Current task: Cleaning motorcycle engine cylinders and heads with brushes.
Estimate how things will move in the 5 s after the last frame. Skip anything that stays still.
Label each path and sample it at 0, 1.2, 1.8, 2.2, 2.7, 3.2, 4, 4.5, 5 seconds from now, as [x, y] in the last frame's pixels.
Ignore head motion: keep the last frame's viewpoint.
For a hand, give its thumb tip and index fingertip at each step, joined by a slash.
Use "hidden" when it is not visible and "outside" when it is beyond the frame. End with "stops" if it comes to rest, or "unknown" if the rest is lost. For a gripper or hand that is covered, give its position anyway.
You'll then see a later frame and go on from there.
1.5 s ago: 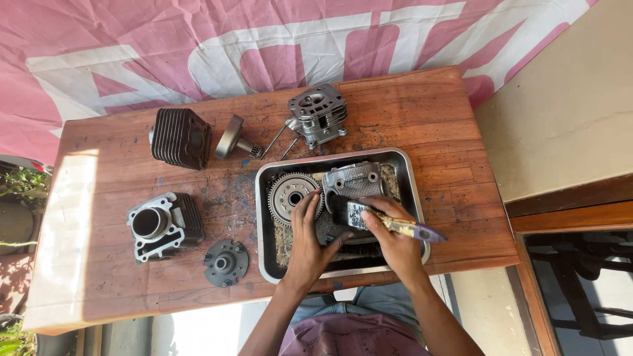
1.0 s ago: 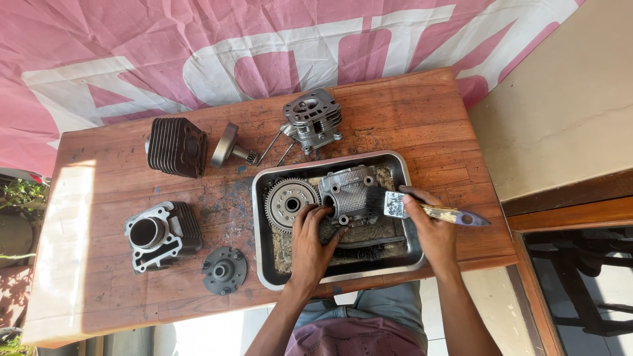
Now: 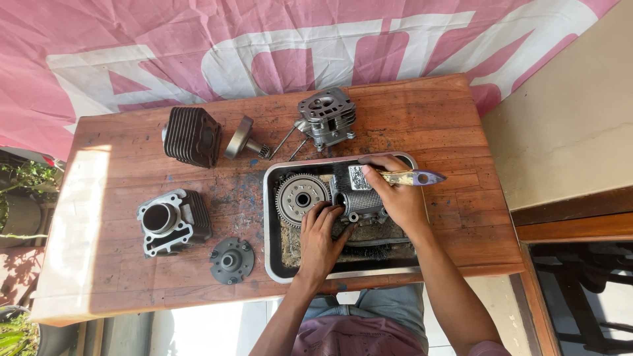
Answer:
paintbrush with yellow and purple handle: [390, 178] [372, 170] [340, 174] [358, 164] [391, 136] [402, 143] [411, 141] [416, 145] [412, 157]
right hand: [363, 171]/[361, 166] [346, 172]/[349, 168] [322, 169]/[332, 171] [344, 167]/[346, 160] [369, 143]/[368, 139] [379, 148]/[385, 157] [393, 141]/[390, 141] [399, 144]/[394, 143] [388, 158]/[388, 155]

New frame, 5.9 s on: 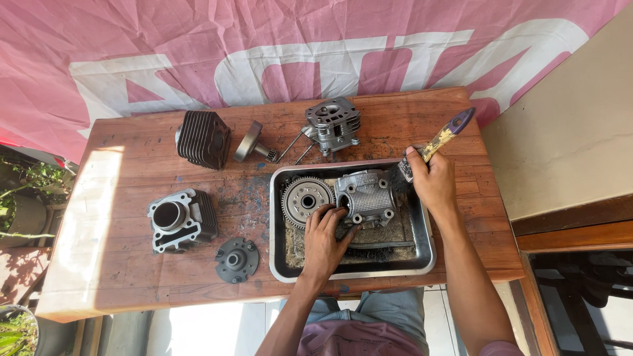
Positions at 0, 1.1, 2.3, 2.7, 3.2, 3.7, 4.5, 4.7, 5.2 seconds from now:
paintbrush with yellow and purple handle: [430, 149] [409, 156] [400, 147] [406, 136] [416, 146] [426, 153] [430, 165] [433, 167] [436, 172]
left hand: [358, 227]/[347, 214] [359, 226]/[347, 213] [360, 223]/[345, 203] [366, 224]/[348, 195] [364, 223]/[358, 196] [368, 224]/[361, 197] [364, 220]/[351, 197] stops
right hand: [410, 156]/[407, 162] [394, 163]/[392, 166] [375, 151]/[370, 151] [382, 140]/[376, 142] [393, 146]/[387, 148] [402, 151]/[394, 153] [413, 165]/[409, 166] [416, 157]/[413, 158] [415, 163]/[410, 161]

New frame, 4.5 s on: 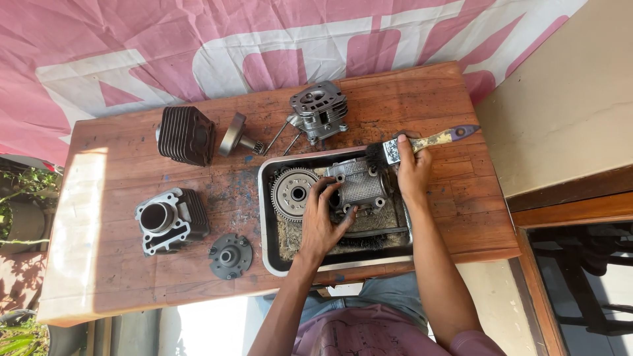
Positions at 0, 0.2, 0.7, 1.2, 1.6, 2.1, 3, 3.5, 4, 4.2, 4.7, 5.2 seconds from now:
paintbrush with yellow and purple handle: [421, 144] [424, 146] [427, 151] [421, 150] [421, 151] [424, 151] [424, 153] [411, 162] [413, 149] [423, 153] [425, 175] [438, 189]
left hand: [356, 206]/[340, 184] [357, 207]/[343, 185] [356, 207]/[342, 187] [356, 207]/[344, 187] [356, 207]/[342, 187] [357, 205]/[344, 185] [356, 205]/[344, 185] [357, 206]/[343, 186] [356, 206]/[343, 186] [356, 206]/[343, 187] [364, 222]/[345, 185] [352, 218]/[347, 183]
right hand: [404, 145]/[400, 147] [406, 137]/[403, 138] [405, 143]/[400, 141] [405, 151]/[399, 155] [403, 152]/[398, 154] [404, 143]/[396, 148] [403, 139]/[402, 142] [382, 155]/[380, 157] [388, 142]/[386, 143] [393, 158]/[390, 163] [391, 176]/[387, 175] [408, 176]/[404, 172]

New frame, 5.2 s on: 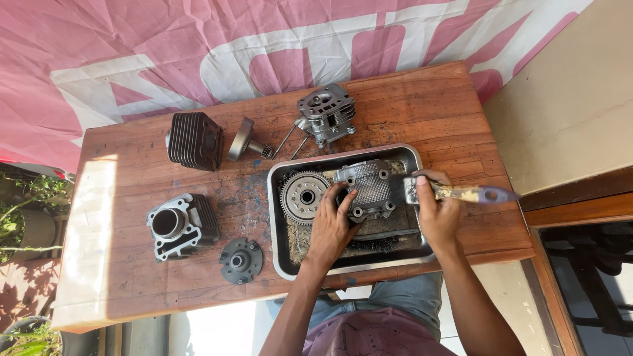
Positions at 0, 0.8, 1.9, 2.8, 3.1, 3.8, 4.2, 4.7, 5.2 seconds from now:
paintbrush with yellow and purple handle: [449, 193] [404, 250] [377, 251] [435, 244] [439, 238] [452, 247] [447, 242] stops
grey cylinder head with crosshatched cover: [365, 190] [369, 188] [369, 187] [367, 192] [370, 192] [369, 185] [367, 169] [368, 172] [371, 179]
left hand: [361, 222]/[356, 188] [354, 225]/[340, 178] [354, 224]/[344, 177] [362, 219]/[347, 192] [363, 219]/[345, 195] [366, 204]/[342, 187] [363, 176]/[343, 168] [361, 181]/[345, 172] [362, 187]/[347, 180]
right hand: [417, 180]/[414, 176] [379, 238]/[380, 229] [359, 234]/[365, 221] [417, 231]/[434, 202] [427, 226]/[446, 197] [444, 224]/[448, 215] [436, 220]/[435, 216] stops

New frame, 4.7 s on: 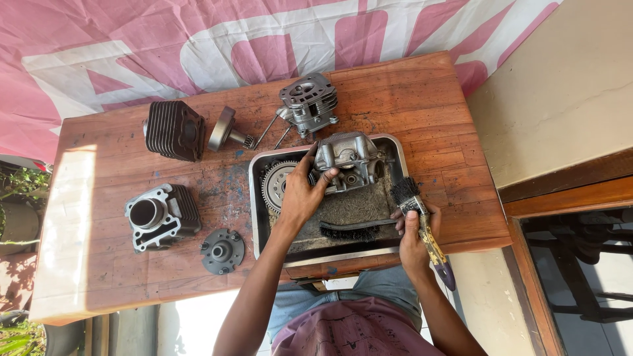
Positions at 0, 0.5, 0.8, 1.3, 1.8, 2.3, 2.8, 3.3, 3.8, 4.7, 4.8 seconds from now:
grey cylinder head with crosshatched cover: [346, 162] [349, 169] [353, 176] [349, 169] [347, 168] [348, 168] stops
left hand: [339, 170]/[324, 162] [339, 177]/[326, 170] [343, 182]/[329, 179] [336, 171]/[325, 172] [322, 165]/[311, 153] [333, 190]/[332, 175] [332, 186]/[333, 174] [360, 202]/[332, 165] [355, 190]/[333, 156] [331, 194]/[319, 176] [334, 191]/[322, 179]

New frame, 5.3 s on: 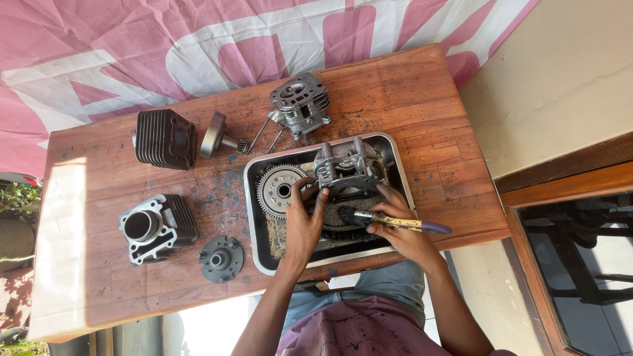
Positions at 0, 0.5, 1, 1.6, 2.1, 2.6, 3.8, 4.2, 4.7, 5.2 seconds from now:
paintbrush with yellow and purple handle: [393, 222] [408, 210] [416, 211] [417, 202] [416, 182] [404, 182] [422, 184] [388, 214] [355, 233] [352, 229]
grey cylinder head with crosshatched cover: [348, 170] [350, 170] [349, 195] [345, 192] [346, 182] [336, 172] [336, 164] [337, 164] [339, 161] [343, 158]
left hand: [326, 190]/[314, 181] [327, 190]/[314, 181] [324, 178]/[301, 166] [320, 185]/[295, 166] [317, 185]/[299, 169] [311, 179]/[294, 157] [346, 210]/[305, 157] [335, 200]/[309, 157] [324, 200]/[310, 153] [322, 199]/[307, 157]
right hand: [363, 227]/[368, 216] [383, 209]/[379, 201] [391, 209]/[388, 195] [394, 197]/[385, 184] [392, 180]/[384, 165] [386, 183]/[376, 166] [399, 171]/[398, 165] [376, 210]/[389, 184] [340, 231]/[361, 214] [336, 223]/[354, 208]

